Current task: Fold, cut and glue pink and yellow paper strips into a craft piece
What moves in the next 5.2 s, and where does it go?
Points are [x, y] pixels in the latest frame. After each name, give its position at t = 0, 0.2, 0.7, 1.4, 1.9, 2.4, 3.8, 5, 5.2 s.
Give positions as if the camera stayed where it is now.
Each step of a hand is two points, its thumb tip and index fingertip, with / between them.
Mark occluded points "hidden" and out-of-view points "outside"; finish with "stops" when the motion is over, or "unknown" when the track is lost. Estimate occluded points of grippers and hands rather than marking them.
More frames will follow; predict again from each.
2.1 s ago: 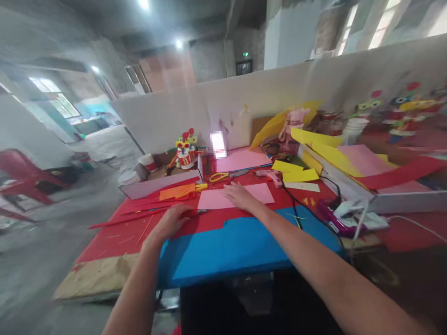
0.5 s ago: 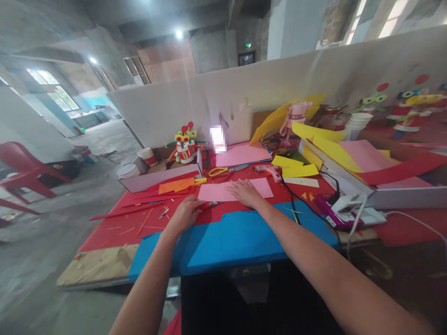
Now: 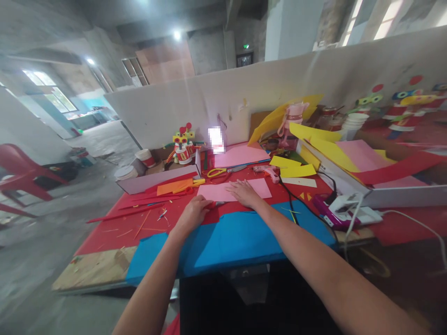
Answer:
pink paper strip: [233, 192] [233, 191] [233, 192] [231, 191] [228, 192] stops
red utility knife: [209, 206] [209, 205] [211, 204] [201, 205] [204, 207] [205, 207] [218, 207] [233, 204] [234, 205]
left hand: [205, 209]/[214, 204] [206, 209]/[214, 204] [205, 209]/[214, 202] [198, 209]/[206, 203] [201, 209]/[209, 205] [203, 209]/[212, 204] [215, 208]/[225, 202] [228, 208]/[237, 200] [230, 209]/[240, 202]
right hand: [231, 193]/[224, 188] [231, 192]/[225, 188] [229, 192]/[223, 189] [245, 188]/[242, 182] [241, 190]/[236, 186] [239, 191]/[232, 188] [244, 188]/[235, 188] [248, 186]/[237, 185] [248, 186]/[236, 184]

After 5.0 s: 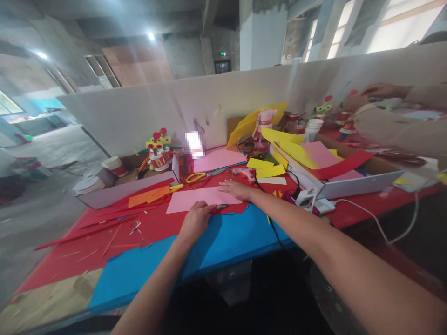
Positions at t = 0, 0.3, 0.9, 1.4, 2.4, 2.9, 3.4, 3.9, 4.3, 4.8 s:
pink paper strip: [206, 198] [206, 199] [205, 199] [203, 200] [206, 203] [207, 206] [205, 204] [204, 205] [200, 212] [204, 209]
pink paper sheet: hidden hidden hidden hidden [206, 200] [207, 203] [205, 201] [204, 198] [207, 193] [204, 189]
red utility knife: [212, 210] [213, 211] [221, 214] [126, 210] [126, 214] stops
left hand: [207, 215]/[216, 206] [209, 215]/[219, 207] [216, 216]/[226, 210] [126, 217]/[127, 209] [191, 208]/[187, 196] [192, 209]/[186, 201] [189, 208]/[187, 198] [185, 190]/[189, 192] [181, 190]/[183, 193] [181, 186]/[183, 192]
right hand: [227, 191]/[216, 190] [227, 191]/[216, 190] [226, 192]/[217, 191] [211, 183]/[205, 179] [209, 189]/[208, 192] [209, 191]/[207, 194] [208, 190]/[207, 195] [203, 193]/[200, 182] [196, 212]/[192, 193] [215, 182]/[206, 179]

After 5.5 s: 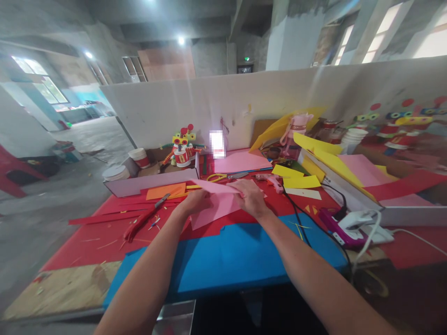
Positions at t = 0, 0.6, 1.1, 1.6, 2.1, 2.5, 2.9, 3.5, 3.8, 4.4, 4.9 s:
pink paper strip: [222, 208] [226, 201] [227, 200] [230, 198] [226, 205] [224, 204] [224, 210] stops
pink paper sheet: [221, 188] [227, 167] [233, 165] [229, 167] stops
left hand: [211, 204]/[211, 200] [206, 166]/[211, 165] [212, 164]/[219, 160] [213, 213]/[220, 208] [217, 214]/[218, 220] [199, 210]/[187, 213] [198, 218]/[188, 218] [199, 216]/[188, 218] [198, 215]/[189, 218] [194, 212]/[192, 216] [194, 212]/[192, 216]
right hand: [235, 191]/[226, 186] [220, 216]/[221, 217] [217, 214]/[216, 215] [223, 208]/[224, 208] [237, 208]/[235, 211] [253, 200]/[256, 201] [255, 206]/[258, 206] [256, 202]/[258, 204] stops

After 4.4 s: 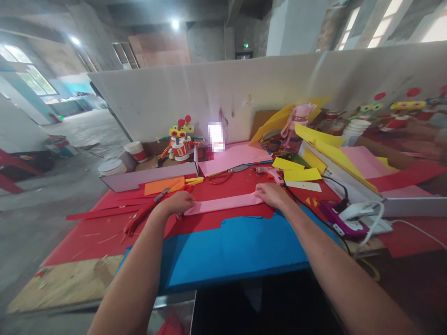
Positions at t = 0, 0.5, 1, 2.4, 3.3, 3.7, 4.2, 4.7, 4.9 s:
pink paper strip: [224, 203] [225, 203] [225, 203] [223, 203] [224, 202] [232, 198] [232, 202] [232, 190] [233, 190]
left hand: [194, 206]/[192, 211] [194, 206]/[192, 211] [195, 206]/[192, 211] [195, 204]/[192, 209] [193, 202]/[187, 209] [218, 208]/[215, 214] [217, 210]/[210, 213] [222, 199]/[222, 202] [226, 202]/[227, 203]
right hand: [256, 193]/[258, 196] [256, 193]/[258, 196] [257, 193]/[259, 196] [250, 193]/[242, 190] [215, 219]/[209, 206] [216, 215]/[212, 208] [243, 200]/[236, 189] [229, 209]/[228, 194] [229, 211]/[227, 198]

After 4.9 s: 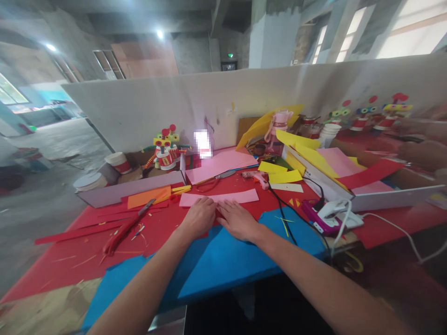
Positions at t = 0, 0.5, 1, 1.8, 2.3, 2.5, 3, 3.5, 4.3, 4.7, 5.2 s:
left hand: [214, 211]/[215, 212] [182, 222]/[196, 212] [240, 215]/[244, 206] [184, 219]/[188, 210] [181, 219]/[186, 211] [181, 219]/[186, 211] [179, 219]/[183, 212] [179, 219]/[183, 212] [183, 217]/[191, 209] [196, 223]/[208, 209] [168, 228]/[182, 212]
right hand: [216, 220]/[215, 206] [245, 216]/[243, 203] [250, 215]/[247, 204] [229, 206]/[234, 196] [210, 219]/[210, 207] [229, 216]/[228, 204] [252, 211]/[255, 203] [202, 224]/[201, 210] [226, 208]/[224, 201] [221, 215]/[213, 207] [254, 210]/[246, 203]

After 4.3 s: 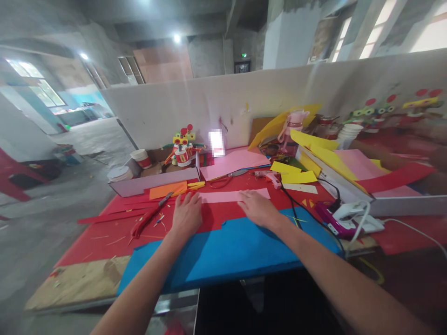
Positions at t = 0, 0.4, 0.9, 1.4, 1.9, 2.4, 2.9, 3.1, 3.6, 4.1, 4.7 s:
pink paper strip: [233, 196] [234, 195] [233, 195] [233, 195] [241, 193] stops
red utility knife: [155, 208] [155, 208] [155, 208] [158, 205] [175, 193] [185, 194] [189, 194] [186, 192] [189, 193] [190, 197] [190, 193]
left hand: [199, 208]/[206, 201] [211, 214]/[221, 203] [185, 217]/[198, 204] [157, 208]/[152, 207] [176, 189]/[179, 181] [184, 196]/[188, 189] [185, 197]/[189, 190] [185, 195]/[190, 188] [185, 195]/[190, 189] [189, 200]/[195, 193] [189, 196]/[195, 189]
right hand: [239, 202]/[237, 196] [233, 209]/[226, 201] [266, 207]/[258, 200] [223, 202]/[220, 190] [232, 196]/[234, 186] [225, 199]/[228, 186] [227, 199]/[230, 196] stops

